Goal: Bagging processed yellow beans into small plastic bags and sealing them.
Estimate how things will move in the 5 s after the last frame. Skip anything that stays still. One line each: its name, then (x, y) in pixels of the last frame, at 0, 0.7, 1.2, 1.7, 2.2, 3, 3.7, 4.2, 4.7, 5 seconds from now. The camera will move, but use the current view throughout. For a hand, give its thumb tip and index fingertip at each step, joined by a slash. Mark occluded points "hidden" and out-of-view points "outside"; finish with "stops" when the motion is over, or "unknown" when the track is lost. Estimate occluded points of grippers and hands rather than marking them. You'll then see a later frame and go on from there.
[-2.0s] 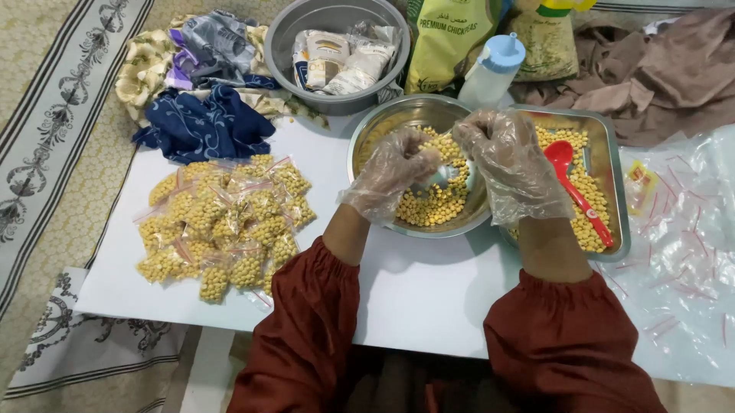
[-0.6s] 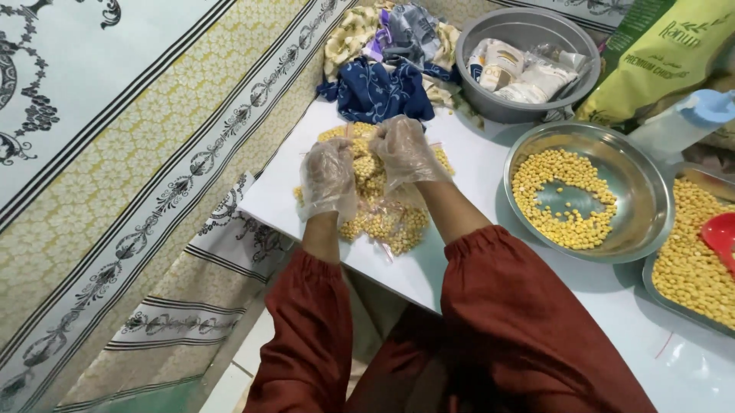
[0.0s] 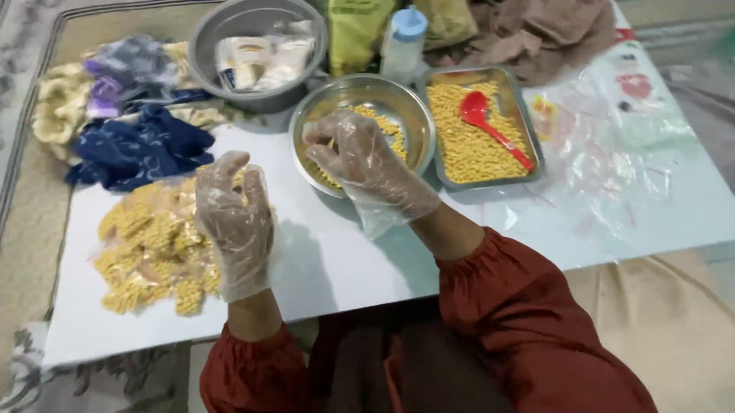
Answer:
small clear zip bag: hidden hidden (606, 162) (628, 122) (489, 74) (370, 100) (371, 98) (368, 101) (380, 105) (379, 100)
left hand: (253, 171)/(249, 157) (615, 130)/(617, 127) (603, 168)/(609, 146) (612, 132)/(614, 116) (476, 79)/(477, 74) (365, 84)/(369, 91) (373, 92)/(377, 92) (366, 96)/(372, 98) (374, 106)/(376, 112) (369, 102)/(372, 107)
right hand: (307, 140)/(301, 132) (662, 133)/(661, 126) (625, 154)/(612, 158) (652, 110)/(651, 105) (505, 76)/(503, 72) (371, 94)/(366, 84) (378, 93)/(367, 82) (361, 111)/(363, 90) (383, 94)/(382, 86) (382, 95)/(383, 94)

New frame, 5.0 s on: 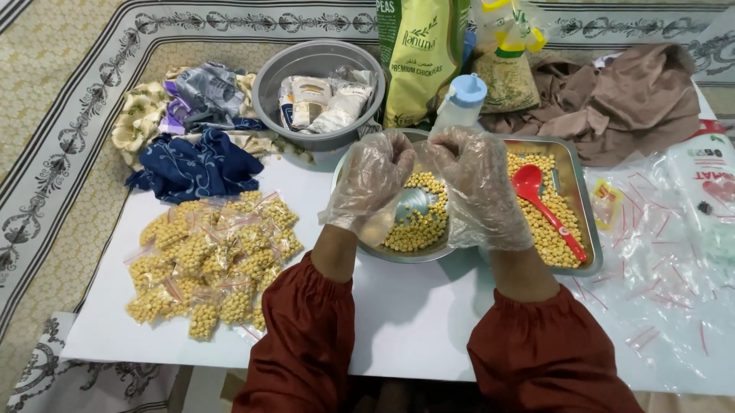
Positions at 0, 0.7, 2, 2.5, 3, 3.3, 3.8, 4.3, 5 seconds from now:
small clear zip bag: (420, 154) (427, 157) (381, 163) (421, 187) (384, 185) (416, 193) (384, 182) (418, 193) (383, 186)
left hand: (411, 154)/(413, 158) (455, 175)/(425, 160) (385, 159)/(382, 152) (422, 192)/(422, 183) (392, 176)/(380, 174) (422, 202)/(423, 195) (381, 173)/(379, 176) (432, 201)/(430, 196) (383, 178)/(376, 176)
right hand: (425, 150)/(426, 149) (431, 156)/(431, 155) (383, 211)/(383, 223) (432, 167)/(419, 164) (403, 209)/(400, 208) (427, 184)/(419, 182) (417, 216)/(425, 197) (431, 188)/(427, 180) (400, 229)/(388, 210)

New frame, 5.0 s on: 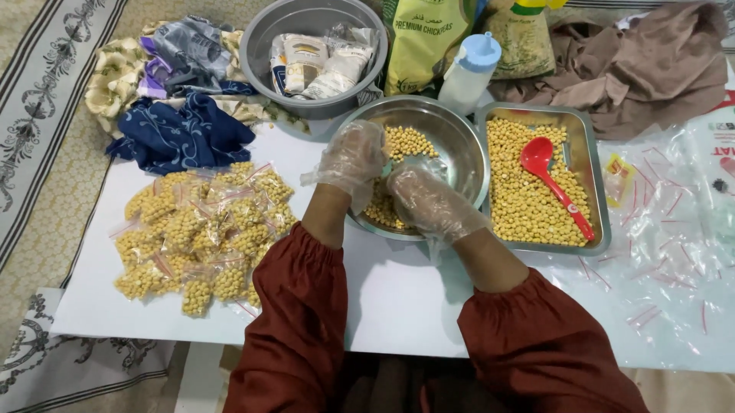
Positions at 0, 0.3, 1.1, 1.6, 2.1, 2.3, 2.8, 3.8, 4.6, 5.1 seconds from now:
small clear zip bag: (382, 155) (411, 165) (383, 158) (415, 161) (393, 157) (410, 163) (387, 156) (381, 153) (402, 150) (392, 149)
left hand: (382, 146)/(375, 144) (419, 163)/(415, 161) (387, 147)/(384, 142) (422, 174)/(413, 169) (397, 161)/(392, 151) (417, 172)/(415, 164) (392, 157)/(386, 147) (381, 145)/(377, 138) (407, 165)/(405, 150) (399, 157)/(393, 142)
right hand: (400, 203)/(388, 182) (432, 172)/(425, 169) (398, 183)/(398, 186) (426, 149)/(423, 133) (412, 181)/(411, 177) (431, 170)/(426, 163) (418, 187)/(415, 170) (400, 190)/(394, 173) (440, 150)/(430, 139) (412, 187)/(416, 184)

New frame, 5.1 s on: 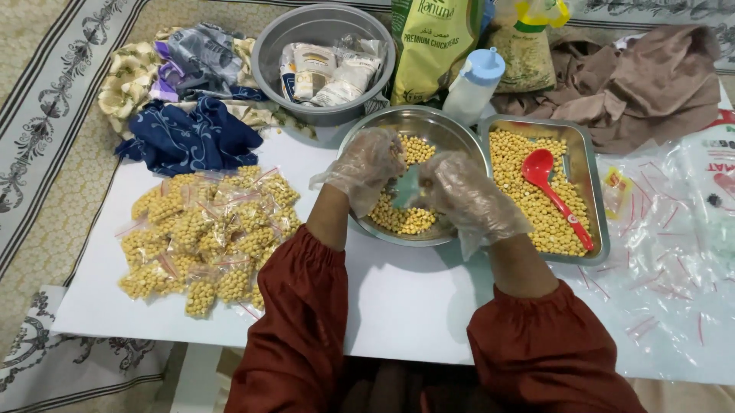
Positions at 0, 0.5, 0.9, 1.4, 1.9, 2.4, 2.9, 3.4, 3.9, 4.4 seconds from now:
small clear zip bag: (396, 156) (420, 160) (417, 160) (424, 149) (425, 151) (431, 155) (428, 160) (434, 158) (441, 142) (437, 149)
left hand: (403, 164)/(398, 149) (429, 182)/(424, 166) (425, 172)/(423, 156) (448, 173)/(447, 151) (434, 168)/(432, 151) (436, 155)/(432, 145) (427, 137)/(429, 141) (431, 145)/(432, 146) (450, 158)/(442, 145) (439, 165)/(438, 147)
right hand: (416, 193)/(420, 190) (420, 147)/(420, 137) (423, 169)/(419, 165) (437, 148)/(430, 145) (431, 151)/(428, 150) (435, 148)/(435, 124) (428, 145)/(427, 125) (436, 150)/(432, 125) (458, 127)/(458, 107) (444, 145)/(447, 141)

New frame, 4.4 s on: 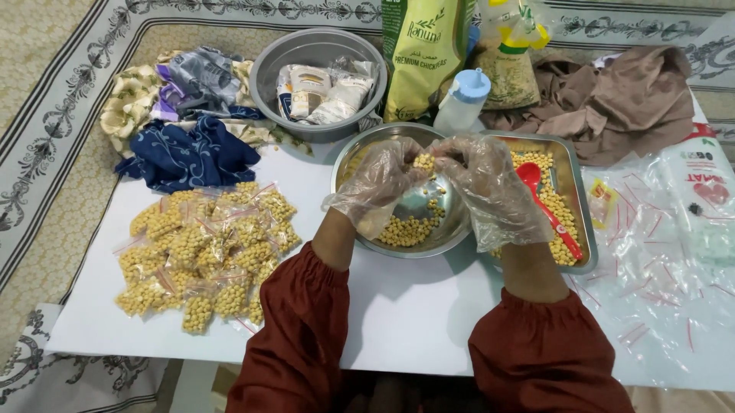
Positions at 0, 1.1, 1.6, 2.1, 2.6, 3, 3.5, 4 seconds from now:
small clear zip bag: (424, 164) (423, 169) (397, 171) (164, 196) (180, 206) stops
left hand: (427, 178)/(425, 162) (412, 171)/(415, 153) (379, 175)/(378, 155) (141, 202)/(132, 179) (155, 225)/(150, 216) (262, 192)/(255, 177) (586, 191)/(588, 180) (691, 233)/(680, 227)
right hand: (429, 160)/(432, 156) (441, 165)/(438, 168) (411, 166)/(410, 175) (185, 176)/(184, 188) (209, 204)/(199, 197) (306, 198)/(297, 192) (649, 208)/(646, 201) (687, 240)/(701, 235)

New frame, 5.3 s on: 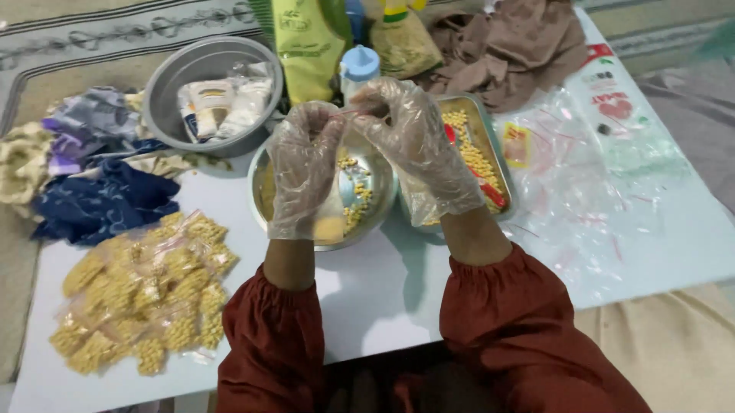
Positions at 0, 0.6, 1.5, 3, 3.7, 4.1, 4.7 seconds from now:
small clear zip bag: (348, 122) (292, 158) (292, 154) (277, 165) (264, 166) (260, 171) (325, 181)
left hand: (347, 123)/(343, 123) (288, 160)/(296, 163) (293, 155)/(299, 156) (314, 180)/(302, 153) (223, 157)/(232, 151) (263, 163)/(255, 157) (341, 187)/(328, 176)
right hand: (353, 120)/(353, 101) (295, 152)/(281, 144) (285, 147)/(287, 144) (300, 195)/(285, 178) (326, 157)/(315, 146) (298, 212)/(286, 208) (303, 178)/(291, 168)

